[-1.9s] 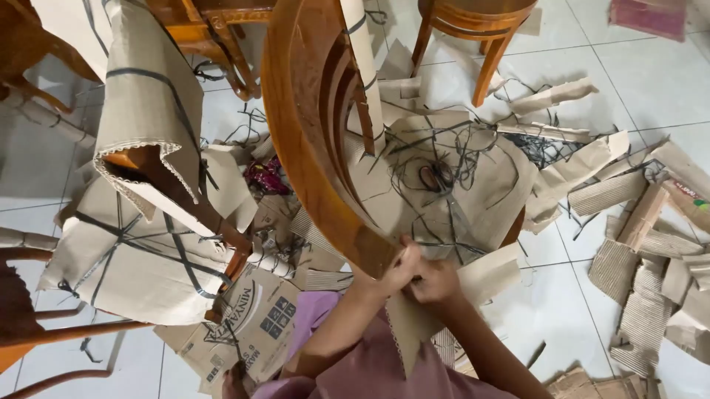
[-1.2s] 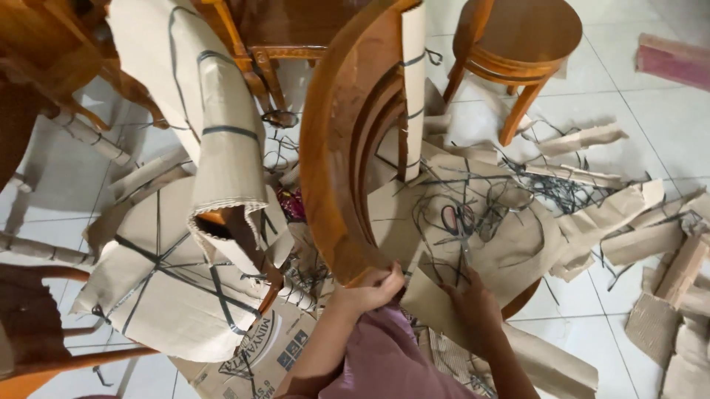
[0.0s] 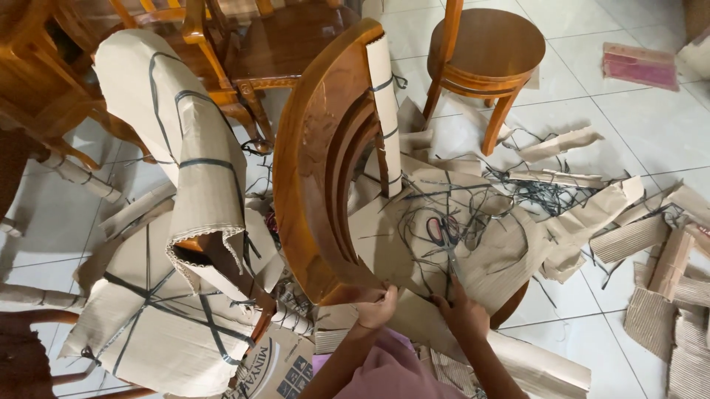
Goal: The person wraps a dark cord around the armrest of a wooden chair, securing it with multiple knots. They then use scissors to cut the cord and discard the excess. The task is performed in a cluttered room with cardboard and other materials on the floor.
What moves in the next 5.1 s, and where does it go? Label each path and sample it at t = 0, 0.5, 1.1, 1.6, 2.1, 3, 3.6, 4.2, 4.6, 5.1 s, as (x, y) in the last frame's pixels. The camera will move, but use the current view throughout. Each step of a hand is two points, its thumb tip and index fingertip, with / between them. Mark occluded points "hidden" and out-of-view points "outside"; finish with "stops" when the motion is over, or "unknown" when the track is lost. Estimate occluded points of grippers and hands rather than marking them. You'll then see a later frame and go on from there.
corrugated cardboard strip: (483, 344) (499, 316) (528, 306) (525, 303) (484, 308) (406, 316) (411, 308) (399, 303) (399, 306) (398, 315)
left hand: (384, 283)/(382, 298) (387, 281)/(386, 297) (376, 278)/(373, 291) (407, 287)/(394, 279) (420, 314)/(411, 293) (389, 286)/(431, 273) (404, 333)/(412, 329) (402, 320)/(403, 304) (401, 321)/(406, 302) (409, 326)/(405, 308)
right hand: (433, 296)/(455, 275) (503, 284)/(525, 287) (505, 276)/(516, 298) (515, 275)/(522, 291) (487, 244)/(469, 250) (443, 261)/(440, 259) (390, 334)/(431, 291) (373, 312)/(396, 282) (392, 319)/(397, 282) (455, 277)/(438, 265)

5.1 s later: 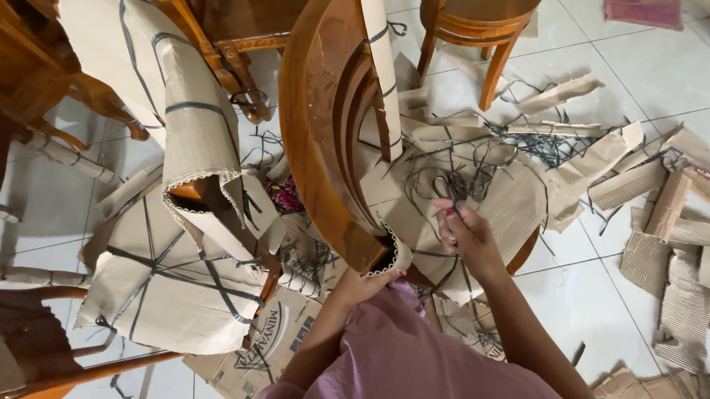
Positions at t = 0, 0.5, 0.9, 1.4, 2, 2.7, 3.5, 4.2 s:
dark cord piece: (453, 205) (421, 223) (425, 229) (426, 217) (413, 230) (392, 264) (377, 277) (392, 279)
left hand: (406, 266)/(401, 250) (406, 269)/(399, 245) (411, 268)/(402, 242) (416, 265)/(405, 236) (411, 266)/(386, 237) (359, 267)/(368, 262) (363, 287)/(378, 285) (390, 300)/(391, 291)
right hand: (451, 218)/(434, 208) (420, 229)/(425, 231) (429, 241)/(429, 234) (433, 229)/(442, 219) (410, 230)/(413, 241) (408, 271)/(424, 268) (383, 262)/(391, 231) (399, 268)/(401, 243)

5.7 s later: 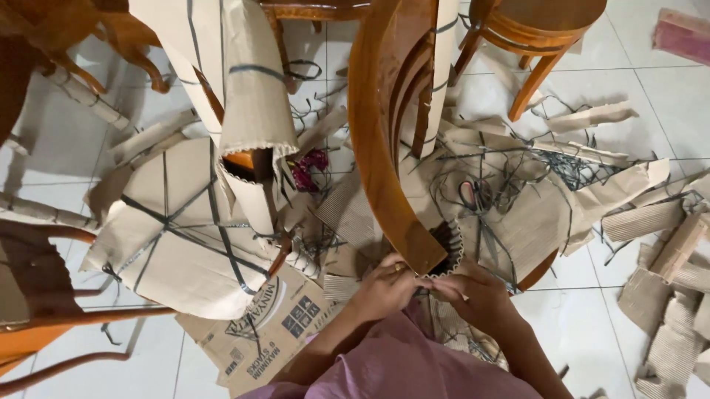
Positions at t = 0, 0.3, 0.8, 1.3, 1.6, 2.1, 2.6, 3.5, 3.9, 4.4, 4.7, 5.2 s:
corrugated cardboard strip: (448, 257) (430, 256) stops
dark cord piece: (427, 282) (432, 275) (414, 278) (415, 290) (414, 291) (417, 272) (433, 271) (432, 277) (427, 272) stops
left hand: (419, 277)/(420, 282) (422, 277)/(431, 277) (412, 270)/(413, 271) (418, 298)/(414, 281) (409, 288)/(416, 290) (389, 274)/(401, 283) (422, 283)/(435, 289) (427, 277)/(440, 279) (421, 274)/(428, 270) (432, 289)/(438, 292) (424, 281)/(430, 278) (425, 277)/(427, 275)
right hand: (441, 285)/(438, 283) (437, 283)/(428, 280) (424, 278)/(412, 280) (425, 282)/(417, 283) (421, 287)/(413, 288) (444, 259)/(444, 269) (438, 259)/(439, 259) (445, 277)/(433, 276) (438, 274)/(431, 271) (436, 270)/(433, 261) (431, 274)/(435, 257) (431, 275)/(438, 268)

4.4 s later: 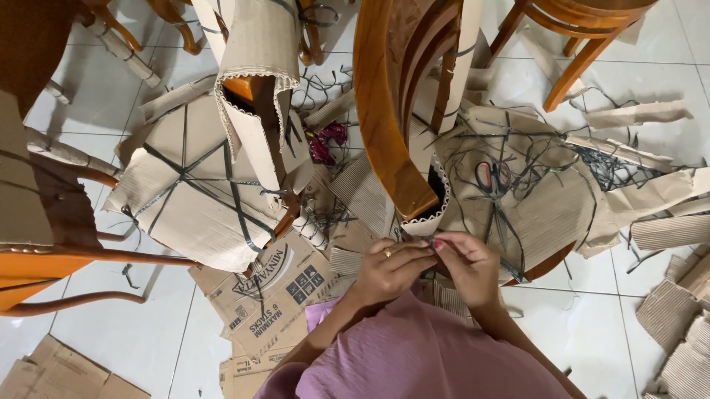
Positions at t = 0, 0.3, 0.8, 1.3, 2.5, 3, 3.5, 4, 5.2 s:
dark cord piece: (430, 244) (428, 240) (429, 242) (427, 243) (408, 238) stops
dark cord piece: hidden hidden hidden hidden (506, 220) (506, 220) (490, 228) (471, 148) (431, 167)
left hand: (427, 258)/(433, 262) (421, 251)/(427, 248) (422, 247)/(424, 244) (420, 248)/(419, 245) (447, 302)/(449, 295) (434, 289)/(439, 285) (442, 287)/(449, 288) (365, 229)/(377, 216) (354, 198)/(366, 199)
right hand: (436, 244)/(434, 233) (430, 247)/(437, 231) (431, 248)/(439, 241) (429, 247)/(434, 246) (471, 245)/(472, 250) (500, 238)/(513, 226) (488, 237)/(484, 237) (531, 176)/(533, 163) (461, 162)/(453, 158)

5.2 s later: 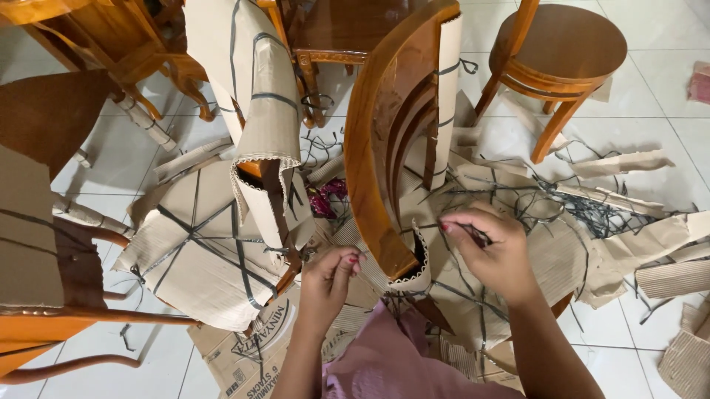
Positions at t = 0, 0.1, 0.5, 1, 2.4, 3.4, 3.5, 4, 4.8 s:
dark cord piece: (416, 229) (426, 236) (424, 290) (416, 298) (414, 301) (405, 296) (405, 289) (394, 282) (413, 297)
left hand: (352, 255)/(363, 256) (347, 264)/(358, 269) (387, 315)/(387, 317) (399, 304)/(402, 306) (421, 303)/(423, 304) (412, 301)/(390, 303) (406, 294)/(380, 302) (404, 286)/(390, 273) (414, 295)/(410, 287)
right hand: (445, 222)/(437, 219) (447, 241)/(443, 234) (419, 289)/(428, 279) (412, 293)/(416, 283) (425, 293)/(420, 290) (441, 305)/(441, 314) (448, 291)/(446, 299) (446, 279)/(444, 287) (425, 314)/(429, 308)

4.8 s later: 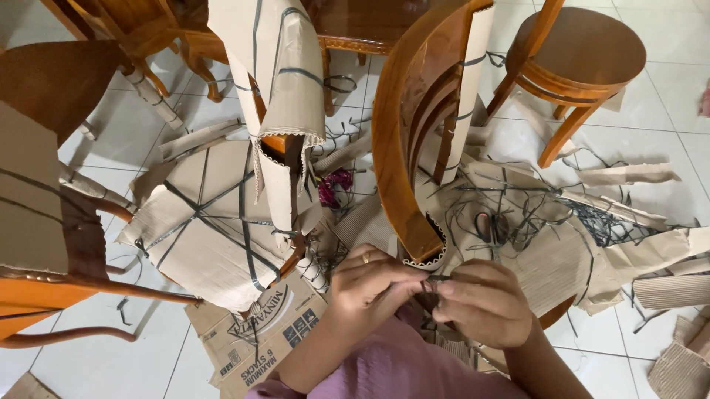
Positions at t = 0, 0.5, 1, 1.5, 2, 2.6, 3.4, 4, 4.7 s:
dark cord piece: (430, 284) (425, 278) (425, 287) (421, 286) (421, 284) (425, 287) (416, 282) stops
left hand: (426, 285)/(423, 276) (412, 284)/(423, 284) (420, 287)/(426, 282) (418, 286)/(424, 278) (411, 283)/(426, 278) (420, 287)/(422, 279) (414, 292)/(374, 309) (416, 293)/(378, 297) (399, 272)/(373, 280)
right hand: (435, 305)/(440, 299) (412, 297)/(418, 295) (430, 295)/(433, 288) (433, 292)/(437, 277) (446, 282)/(440, 285) (432, 292)/(432, 289) (429, 284)/(424, 279) (429, 285)/(425, 284) (438, 284)/(450, 274)

